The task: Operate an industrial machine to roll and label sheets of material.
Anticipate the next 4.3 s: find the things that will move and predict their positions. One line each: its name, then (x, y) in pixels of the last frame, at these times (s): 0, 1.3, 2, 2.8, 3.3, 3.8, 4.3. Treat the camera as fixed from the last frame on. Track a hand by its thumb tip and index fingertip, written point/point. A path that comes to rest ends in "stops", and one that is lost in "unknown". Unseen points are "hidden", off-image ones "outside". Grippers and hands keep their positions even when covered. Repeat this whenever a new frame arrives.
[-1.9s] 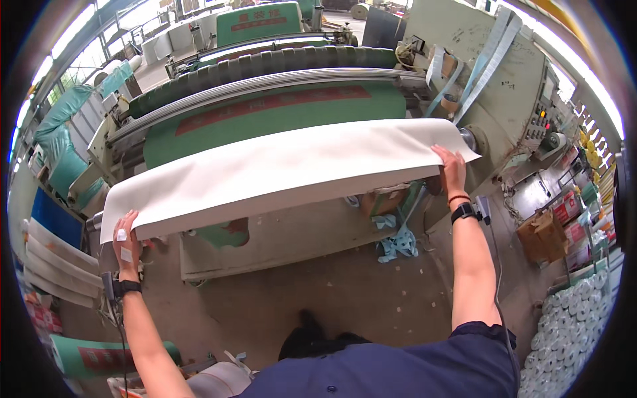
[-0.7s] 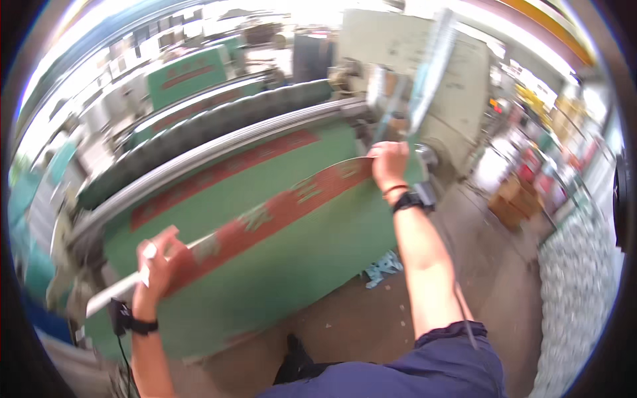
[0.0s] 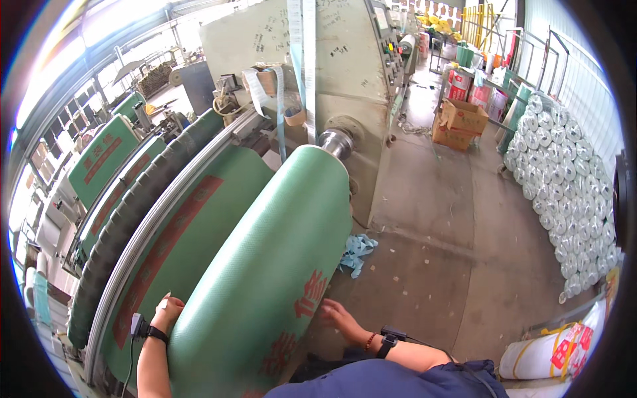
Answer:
green printed sheet roll with white backing: (269, 279) (266, 271) (206, 347) (188, 364) (181, 373) (189, 368) (230, 313)
small white label: hidden hidden outside hidden hidden outside (271, 372)
left hand: (186, 309)/(182, 308) (210, 310)/(209, 309) (190, 372)/(178, 367) (96, 367)/(106, 375) (89, 377)/(99, 381) outside (271, 339)/(247, 318)
right hand: (327, 307)/(325, 298) (272, 307)/(266, 309) (243, 300)/(226, 279) (249, 299)/(231, 276) (251, 301)/(234, 278) (270, 310)/(247, 292) (279, 300)/(251, 288)

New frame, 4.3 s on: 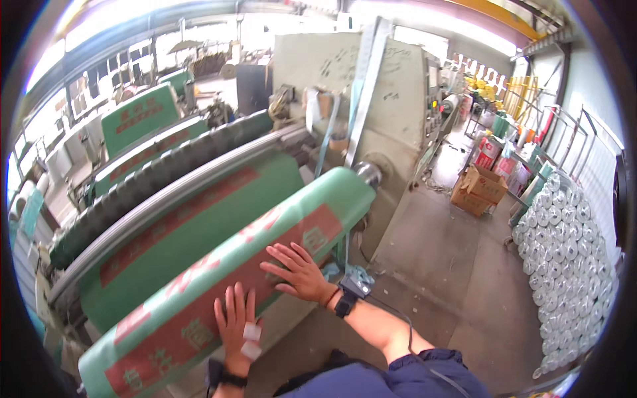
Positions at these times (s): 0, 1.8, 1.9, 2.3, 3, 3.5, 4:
green printed sheet roll with white backing: (234, 284) (274, 242) (274, 243) (264, 249) (256, 265) (251, 262) (224, 290)
small white label: hidden (371, 75) (372, 75) (408, 74) (319, 226) stops
small white label: (251, 350) hidden hidden (247, 340) (250, 344) (249, 352) (260, 339)
left hand: (261, 320)/(249, 292) (256, 290)/(236, 271) (255, 291)/(235, 273) (251, 293)/(229, 280) (251, 296)/(234, 278) (249, 304)/(236, 282) (254, 301)/(240, 273)
right hand: (281, 288)/(263, 266) (367, 76)/(367, 71) (368, 76)/(367, 72) (397, 78)/(396, 74) (338, 235)/(330, 233) (346, 171)/(341, 169) (279, 326)/(267, 329)

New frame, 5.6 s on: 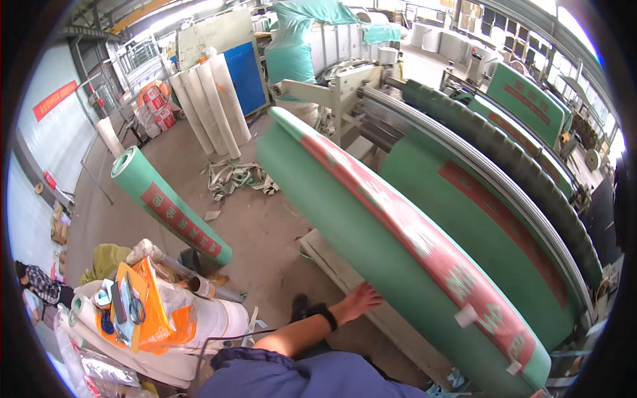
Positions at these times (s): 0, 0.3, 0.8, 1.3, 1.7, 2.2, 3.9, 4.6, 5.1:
green printed sheet roll with white backing: (408, 249) (306, 165) (226, 109) (241, 181) (359, 366) outside hidden hidden hidden
long green printed sheet with white backing: (488, 234) (488, 234) (488, 234) (488, 234) (488, 234) (488, 234) (499, 283) (476, 351) (460, 349)
left hand: (370, 281)/(383, 284) (344, 223)/(353, 220) unknown
right hand: outside (380, 307)/(426, 275) (237, 144)/(226, 126) (238, 207)/(236, 192) (310, 326)/(331, 325) outside (519, 375)/(523, 371) outside outside

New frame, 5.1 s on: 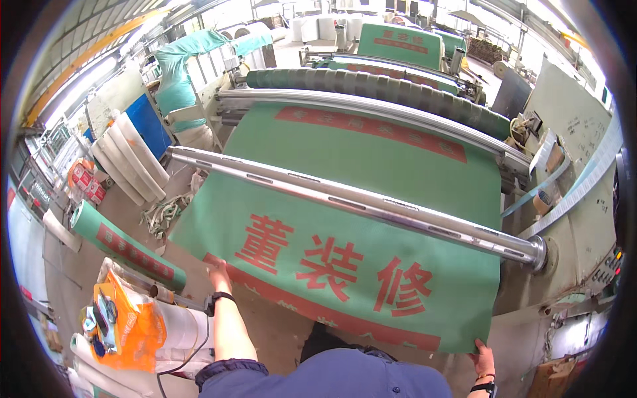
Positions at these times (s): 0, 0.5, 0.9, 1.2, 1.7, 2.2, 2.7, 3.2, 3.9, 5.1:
long green printed sheet with white backing: (348, 229) (369, 173) (395, 188) (425, 194) (415, 191) (405, 183) (399, 182) (451, 207) (393, 189) (411, 194)
left hand: (215, 257)/(212, 254) (226, 108)/(230, 108) (329, 218)/(345, 230) (317, 193)/(340, 189) (318, 194)/(336, 186) (317, 197)/(332, 189) (322, 197)/(336, 188) (347, 194)/(352, 186) (318, 191)/(333, 184) (389, 210)/(378, 194)
right hand: (480, 339)/(476, 337) (441, 235)/(437, 215) (368, 186)/(383, 202) (387, 197)/(391, 200) (596, 258)/(605, 262) (497, 287)/(495, 282) (527, 297)/(527, 293) (536, 312)/(534, 307) (476, 355)/(478, 347) (592, 284)/(598, 278)

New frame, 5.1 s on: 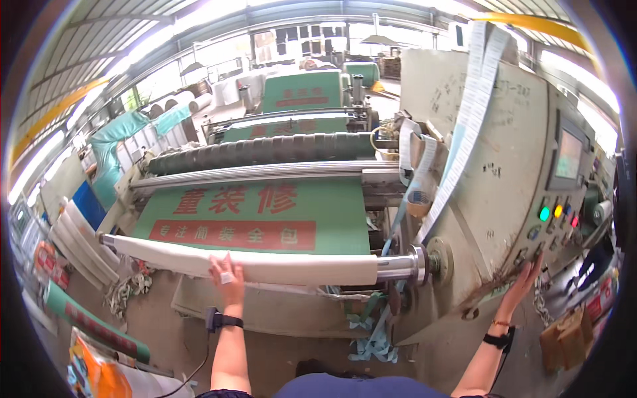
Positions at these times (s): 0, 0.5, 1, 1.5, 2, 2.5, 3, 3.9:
left hand: (236, 266)/(225, 254) (300, 276)/(291, 260) (303, 288)/(295, 272) (296, 294)/(287, 279) (310, 288)/(307, 273) (403, 188)/(408, 180) (459, 130)/(454, 126) (450, 119)/(446, 105)
right hand: (531, 262)/(540, 249) (542, 269)/(549, 255) (547, 249)/(555, 233) (544, 247)/(553, 233) (542, 244)/(550, 230) (496, 243)/(494, 232) (470, 171)/(471, 163) (497, 98)/(499, 99)

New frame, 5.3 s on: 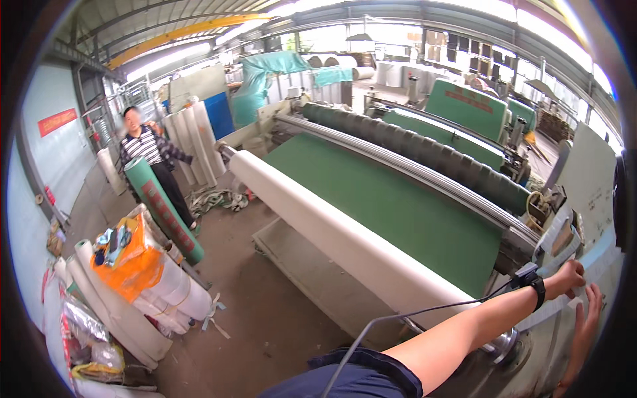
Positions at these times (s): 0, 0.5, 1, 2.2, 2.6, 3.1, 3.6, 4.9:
long green printed sheet with white backing: (358, 229) (358, 229) (358, 229) (358, 229) (357, 233) (339, 212) (326, 205) (373, 238)
long strip of labels on blue backing: (587, 274) (567, 278) (588, 287) (569, 298) stops
left hand: (584, 287)/(584, 282) (588, 267)/(585, 263) (594, 275)/(596, 274) (556, 228)/(557, 229) (423, 281)/(428, 253) (323, 229)/(322, 209) (293, 211)/(292, 193) (302, 222)/(304, 205)

